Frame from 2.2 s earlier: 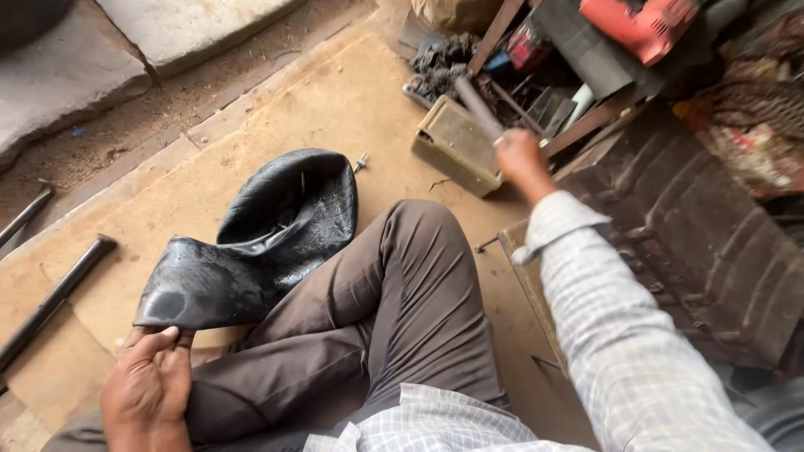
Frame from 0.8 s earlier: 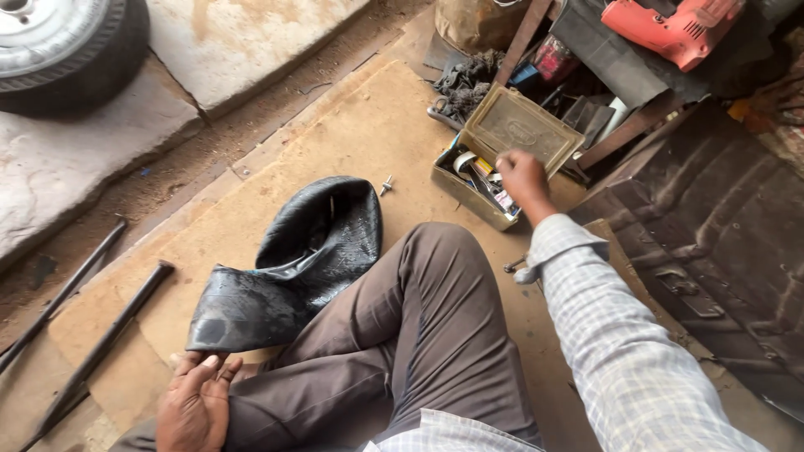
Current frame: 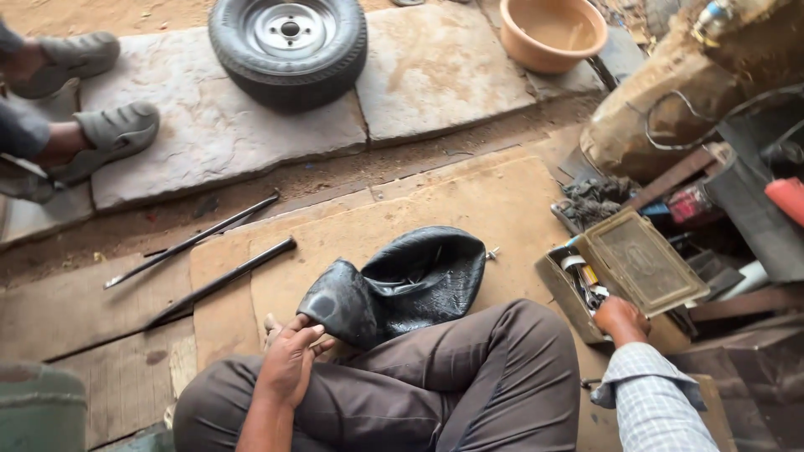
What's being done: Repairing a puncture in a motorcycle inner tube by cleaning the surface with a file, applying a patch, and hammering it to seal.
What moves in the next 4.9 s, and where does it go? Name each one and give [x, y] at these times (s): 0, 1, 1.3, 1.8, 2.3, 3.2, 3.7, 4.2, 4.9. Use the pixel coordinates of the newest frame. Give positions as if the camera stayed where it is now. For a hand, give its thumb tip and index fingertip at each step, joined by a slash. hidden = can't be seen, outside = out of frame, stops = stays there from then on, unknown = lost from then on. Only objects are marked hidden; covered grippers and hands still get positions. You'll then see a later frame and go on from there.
small red and silver glue tube: [598, 296] [528, 238] [451, 262] [392, 320] [369, 352] [359, 333] [351, 339] [345, 341] [344, 337]
left hand: [317, 326]/[323, 311] [323, 331]/[328, 317] [324, 327]/[330, 312] [336, 337]/[339, 315] [336, 341]/[333, 316] [346, 333]/[321, 309] [341, 336]/[329, 307] stops
right hand: [598, 315]/[610, 310] [532, 227]/[529, 221] [455, 261]/[455, 252] [390, 317]/[393, 307] [372, 348]/[372, 335] [371, 325]/[385, 337] [364, 334]/[377, 337] [358, 344]/[358, 332] [362, 331]/[359, 321]

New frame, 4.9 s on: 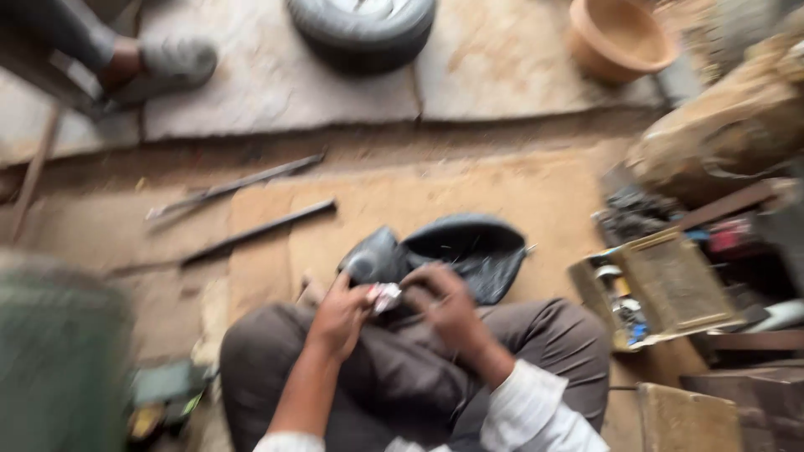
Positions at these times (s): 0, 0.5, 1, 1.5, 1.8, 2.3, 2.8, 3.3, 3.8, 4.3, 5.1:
small red and silver glue tube: [384, 296] [386, 300] [414, 269] [400, 253] [390, 252] [387, 254] [388, 251] [390, 253] [388, 259] [386, 259] [393, 253]
left hand: [373, 292]/[370, 267] [374, 296]/[364, 265] [354, 264]/[368, 271] stops
right hand: [407, 294]/[406, 284] [393, 286]/[393, 293] [418, 270]/[411, 269] [406, 254]/[401, 257] [392, 252]/[391, 257] [384, 254]/[390, 262] [385, 252]/[389, 257] [389, 252]/[391, 259] [389, 258]/[395, 266] [383, 256]/[390, 265] [389, 253]/[397, 262]

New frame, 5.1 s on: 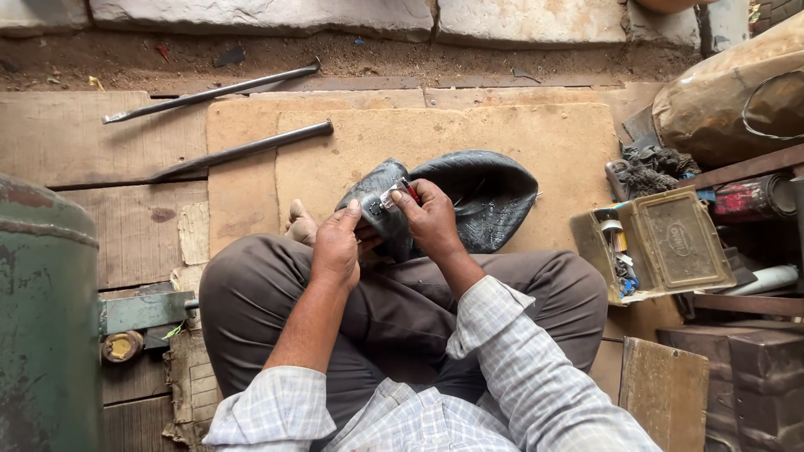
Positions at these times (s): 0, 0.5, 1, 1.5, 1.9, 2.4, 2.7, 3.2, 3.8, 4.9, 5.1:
small red and silver glue tube: [398, 193] [396, 197] [395, 195] [400, 194] [397, 195] [398, 193] [436, 173] [379, 232] [379, 232] [382, 233] [383, 237]
left hand: [353, 202]/[371, 206] [354, 201]/[373, 204] [356, 202]/[374, 205] [356, 202]/[374, 207] [356, 201]/[373, 205] [357, 202]/[373, 205] [356, 201]/[373, 204] [410, 236]/[372, 202] [385, 237]/[370, 202] stops
right hand: [395, 193]/[402, 203] [391, 197]/[397, 207] [390, 191]/[397, 203] [394, 192]/[403, 204] [392, 193]/[407, 207] [392, 189]/[402, 204] [455, 164]/[440, 172] [402, 236]/[383, 242] [430, 215]/[422, 217] [389, 233]/[388, 224] [379, 221]/[401, 233]

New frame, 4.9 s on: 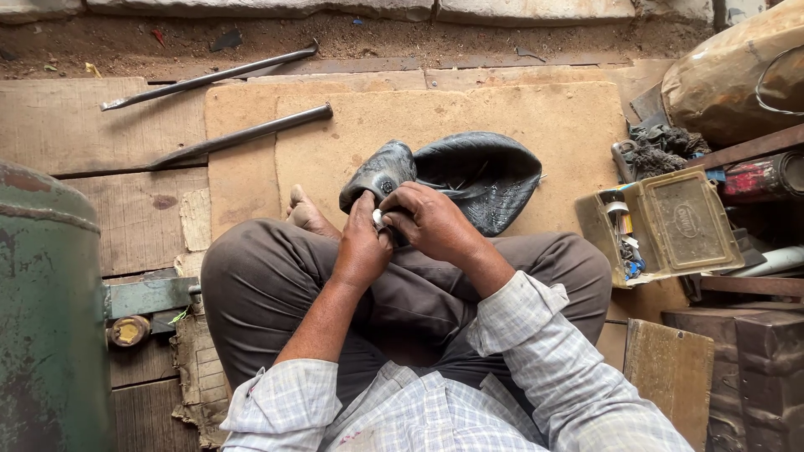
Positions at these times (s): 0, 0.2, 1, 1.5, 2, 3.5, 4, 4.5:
black rubber inner tube: [442, 180] [442, 178] [442, 191] [435, 190] [438, 190] [438, 199] [432, 197] [443, 196]
small red and silver glue tube: [379, 218] [380, 223] [568, 178] [640, 220] [625, 225] stops
left hand: [384, 225]/[369, 190] [385, 229]/[368, 190] [341, 185]/[340, 177] [339, 187]/[355, 187] [341, 189]/[357, 187] stops
right hand: [386, 219]/[385, 210] [376, 207]/[399, 219] [586, 183]/[595, 194] [648, 212]/[657, 213] [550, 192]/[557, 183] [474, 178]/[473, 165] [440, 199]/[449, 195] [383, 231]/[382, 195]

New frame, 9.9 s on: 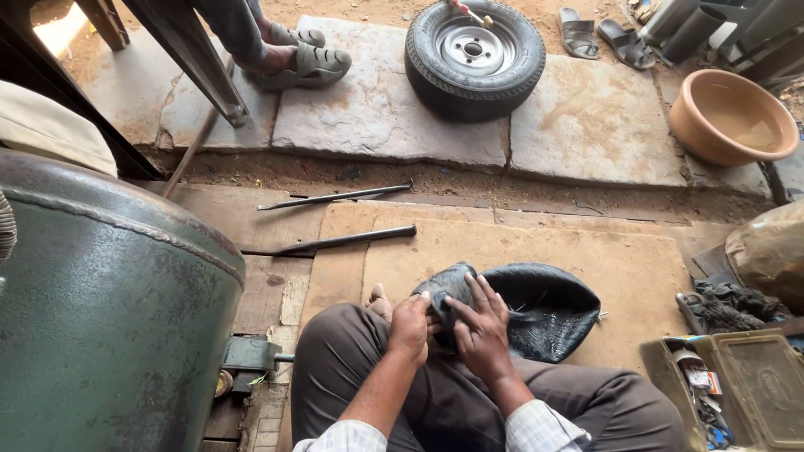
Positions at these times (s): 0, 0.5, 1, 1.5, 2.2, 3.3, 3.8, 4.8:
black rubber inner tube: [509, 309] [514, 306] [510, 303] [509, 294] [506, 291] [486, 291] stops
left hand: [426, 294]/[437, 296] [426, 291]/[438, 292] [422, 288]/[433, 287] [425, 283]/[435, 283] [422, 283]/[434, 283] [405, 268]/[413, 268] stops
right hand: [459, 322]/[448, 300] [460, 326]/[444, 304] [458, 326]/[488, 278] [457, 320]/[444, 286] [459, 314]/[445, 290] [743, 410]/[745, 404] [735, 420]/[720, 403] [732, 428]/[718, 414]

